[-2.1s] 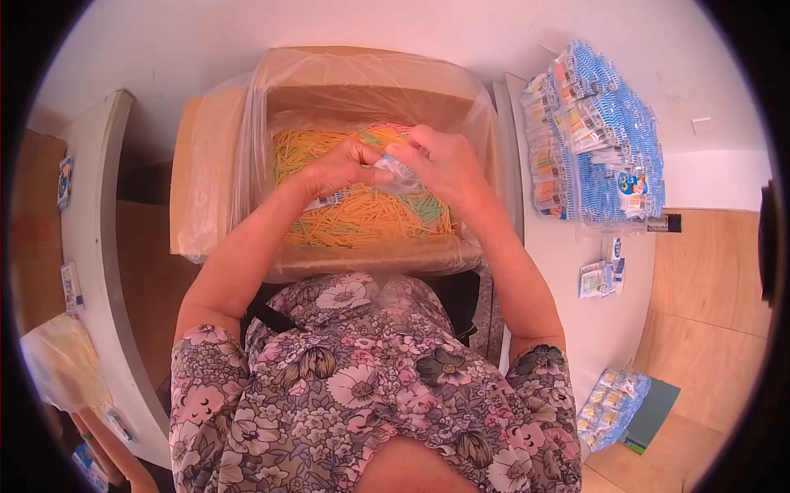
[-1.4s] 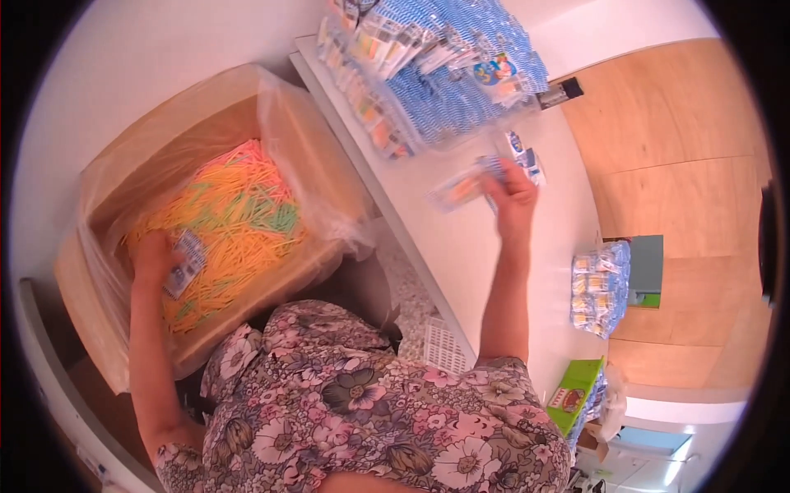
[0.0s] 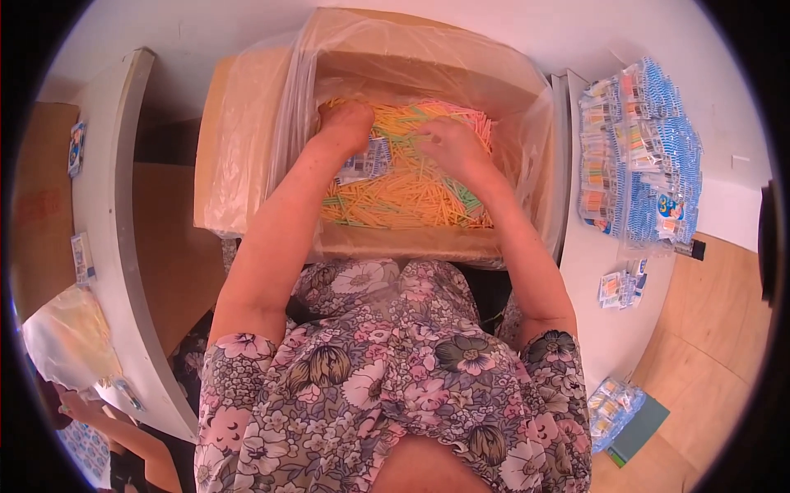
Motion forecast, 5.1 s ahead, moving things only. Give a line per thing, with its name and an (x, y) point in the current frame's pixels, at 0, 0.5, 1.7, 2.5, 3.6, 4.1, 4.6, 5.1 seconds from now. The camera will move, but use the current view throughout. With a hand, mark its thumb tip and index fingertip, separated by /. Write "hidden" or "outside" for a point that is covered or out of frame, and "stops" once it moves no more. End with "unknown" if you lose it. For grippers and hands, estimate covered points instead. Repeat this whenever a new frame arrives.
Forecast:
small blue-and-clear printed packet: hidden (399, 129) (407, 110) (406, 101) (447, 177) (454, 154) stops
bunch of yellow sticks: hidden hidden hidden hidden (445, 119) (486, 201) (503, 197) (486, 145)
left hand: (355, 141)/(358, 133) (388, 131)/(388, 127) (394, 103)/(388, 100) (390, 100)/(384, 98) (446, 168)/(449, 165) (450, 150)/(457, 152) (440, 159)/(443, 156) (439, 161)/(446, 157)
right hand: (423, 146)/(423, 133) (407, 144)/(410, 138) (432, 177)/(434, 180) (428, 107)/(426, 107) (446, 119)/(454, 129) (472, 189)/(470, 180) (491, 166)/(501, 179) (479, 119)/(485, 133)

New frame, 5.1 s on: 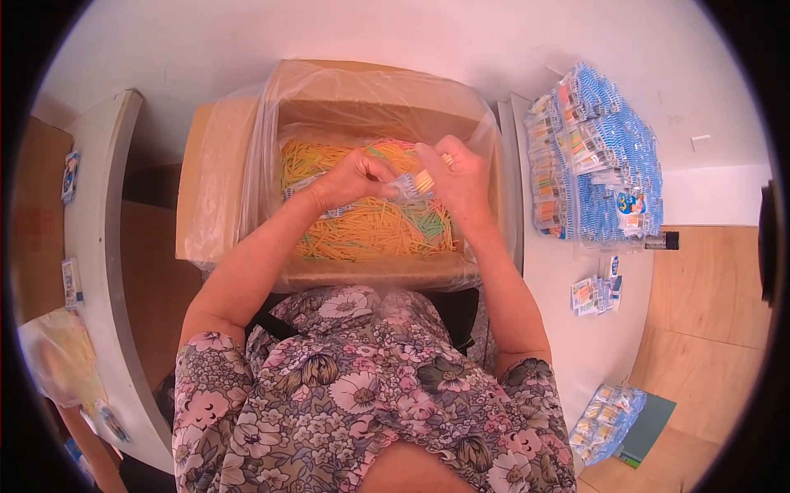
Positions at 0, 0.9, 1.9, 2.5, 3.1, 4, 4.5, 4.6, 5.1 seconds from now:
small blue-and-clear printed packet: (404, 189) (583, 290) stops
small blue-and-clear printed packet: hidden hidden hidden (357, 169) (364, 133) stops
left hand: (393, 194)/(400, 190) (352, 169)/(352, 165) (312, 179)/(312, 177) (350, 167)/(351, 165) (351, 133)/(345, 134) stops
right hand: (424, 150)/(430, 163) (589, 291)/(593, 287) (418, 229)/(422, 217) (348, 179)/(350, 170) (404, 157)/(403, 156) (414, 166)/(410, 158) (416, 161)/(416, 154) (417, 164)/(417, 154) (411, 174)/(412, 173)

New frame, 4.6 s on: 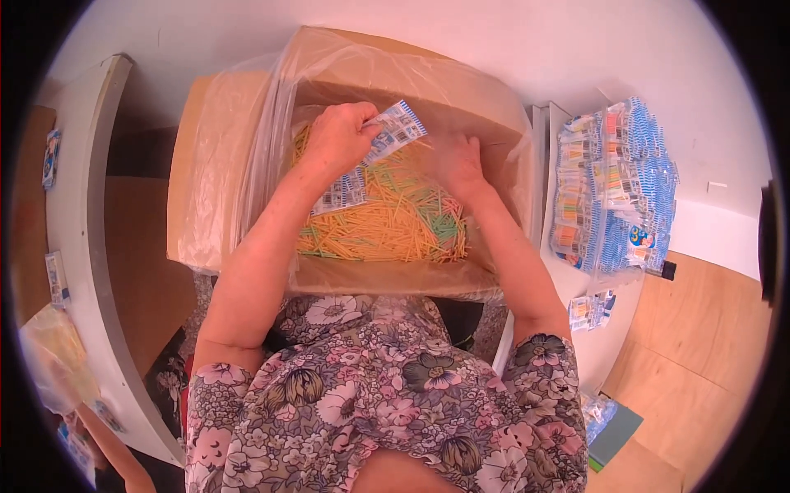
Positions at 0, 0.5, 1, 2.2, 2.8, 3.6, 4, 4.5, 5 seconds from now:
small blue-and-clear printed packet: (393, 131) (394, 127) (397, 128) (391, 134) (392, 138) (437, 194) (472, 211) stops
bunch of yellow sticks: hidden hidden hidden hidden hidden (521, 217) (552, 243) (540, 222) (526, 208)
left hand: (376, 125)/(367, 126) (378, 122)/(371, 122) (376, 124)/(369, 124) (373, 128)/(369, 129) (377, 137)/(376, 138) (430, 186)/(430, 191) (459, 212)/(461, 208) (462, 216)/(466, 210) (463, 212)/(470, 207)
right hand: (436, 156)/(437, 145) (427, 165)/(428, 163) (436, 167)/(433, 162) (422, 128)/(423, 139) (422, 125)/(420, 133) (552, 179)/(526, 199) (590, 208)/(563, 227) (564, 185)/(533, 205) (545, 176)/(513, 193)

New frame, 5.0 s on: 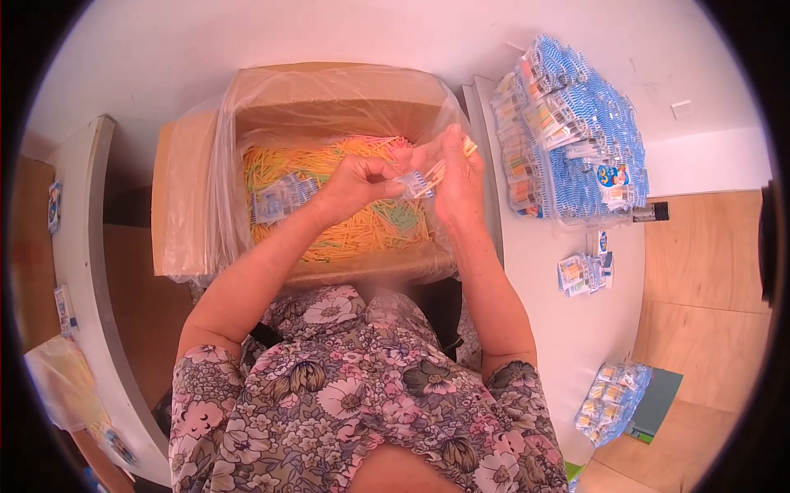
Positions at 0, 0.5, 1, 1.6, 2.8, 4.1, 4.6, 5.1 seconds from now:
small blue-and-clear printed packet: (412, 186) (407, 182) (405, 175) (411, 175) (403, 172) (571, 272) (573, 272) (566, 272)
left hand: (401, 189)/(407, 184) (393, 186)/(396, 187) (393, 176)/(397, 177) (393, 175)/(394, 173) (390, 163)/(401, 169) (348, 166)/(351, 157) (274, 206)/(274, 181) (289, 189)/(291, 178)
right hand: (456, 127)/(433, 153) (470, 115)/(440, 135) (435, 117)/(408, 150) (441, 116)/(409, 137) (437, 128)/(411, 122) (565, 274)/(577, 269) (575, 266)/(588, 259) (434, 224)/(433, 206)

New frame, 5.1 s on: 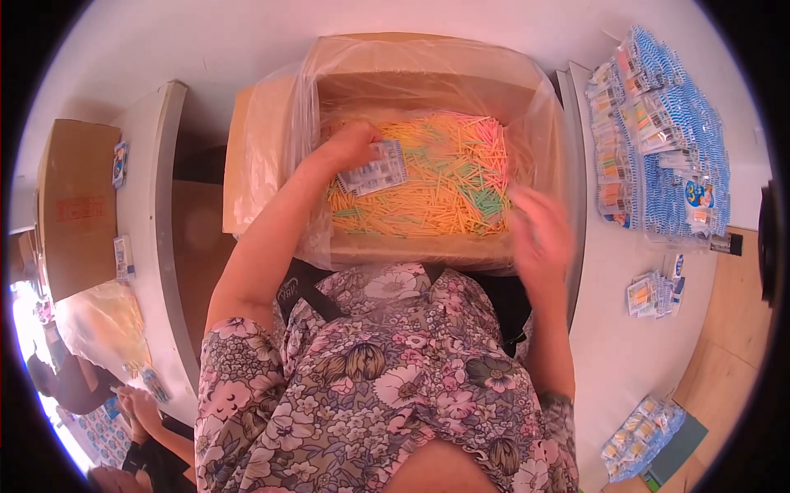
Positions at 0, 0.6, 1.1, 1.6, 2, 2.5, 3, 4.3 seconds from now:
small blue-and-clear printed packet: (377, 160) (399, 115) (408, 115) (448, 188) (409, 102) (410, 116) (437, 155) (443, 171)
bunch of green sticks: hidden hidden hidden (471, 154) (425, 88) (431, 104) (455, 134) (470, 138)
left hand: (373, 159)/(377, 148) (422, 122)/(422, 125) (436, 124)/(442, 119) (457, 199)/(459, 200) (435, 120)/(435, 123) (441, 131)/(437, 140) (453, 165)/(454, 167) (456, 174)/(461, 171)
right hand: (520, 216)/(522, 198) (497, 195)/(493, 196) (497, 202)/(497, 201) (464, 162)/(464, 163) (476, 158)/(470, 153) (480, 156)/(477, 152) (470, 140)/(471, 143) (456, 130)/(465, 136)

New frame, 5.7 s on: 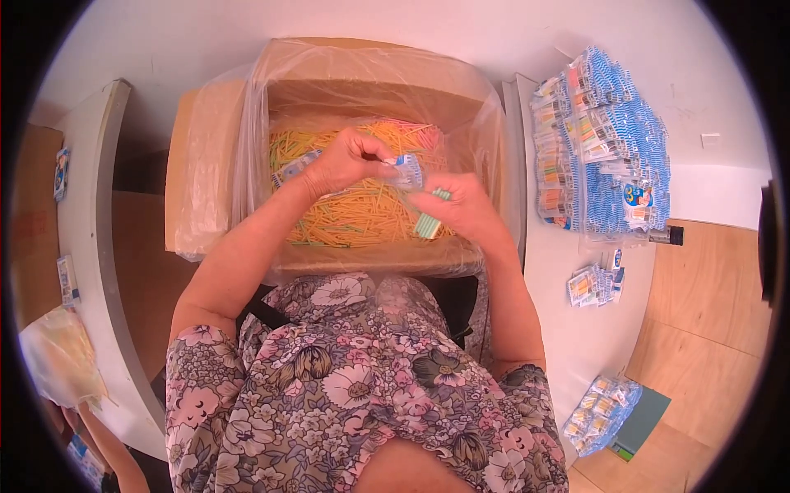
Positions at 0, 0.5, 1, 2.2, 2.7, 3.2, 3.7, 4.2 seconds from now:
small blue-and-clear printed packet: (402, 173) (403, 177) (419, 182) (580, 288) stops
small blue-and-clear printed packet: hidden hidden hidden (320, 167) (352, 108) (360, 122) (381, 162) (386, 159)
bunch of green sticks: (432, 214) (432, 165) (410, 187) hidden hidden hidden hidden hidden
left hand: (392, 173)/(398, 171) (391, 179)/(399, 175) (387, 175)/(392, 170) (306, 146)/(308, 144) (344, 97)/(343, 100) (352, 113)/(351, 116) (374, 155)/(375, 156) (379, 159)/(386, 156)
right hand: (420, 194)/(420, 196) (422, 143)/(430, 154) (434, 190)/(440, 175) (422, 178)/(423, 160) (386, 161)/(389, 162) (403, 154)/(402, 153) (429, 140)/(430, 139) (446, 140)/(445, 136)

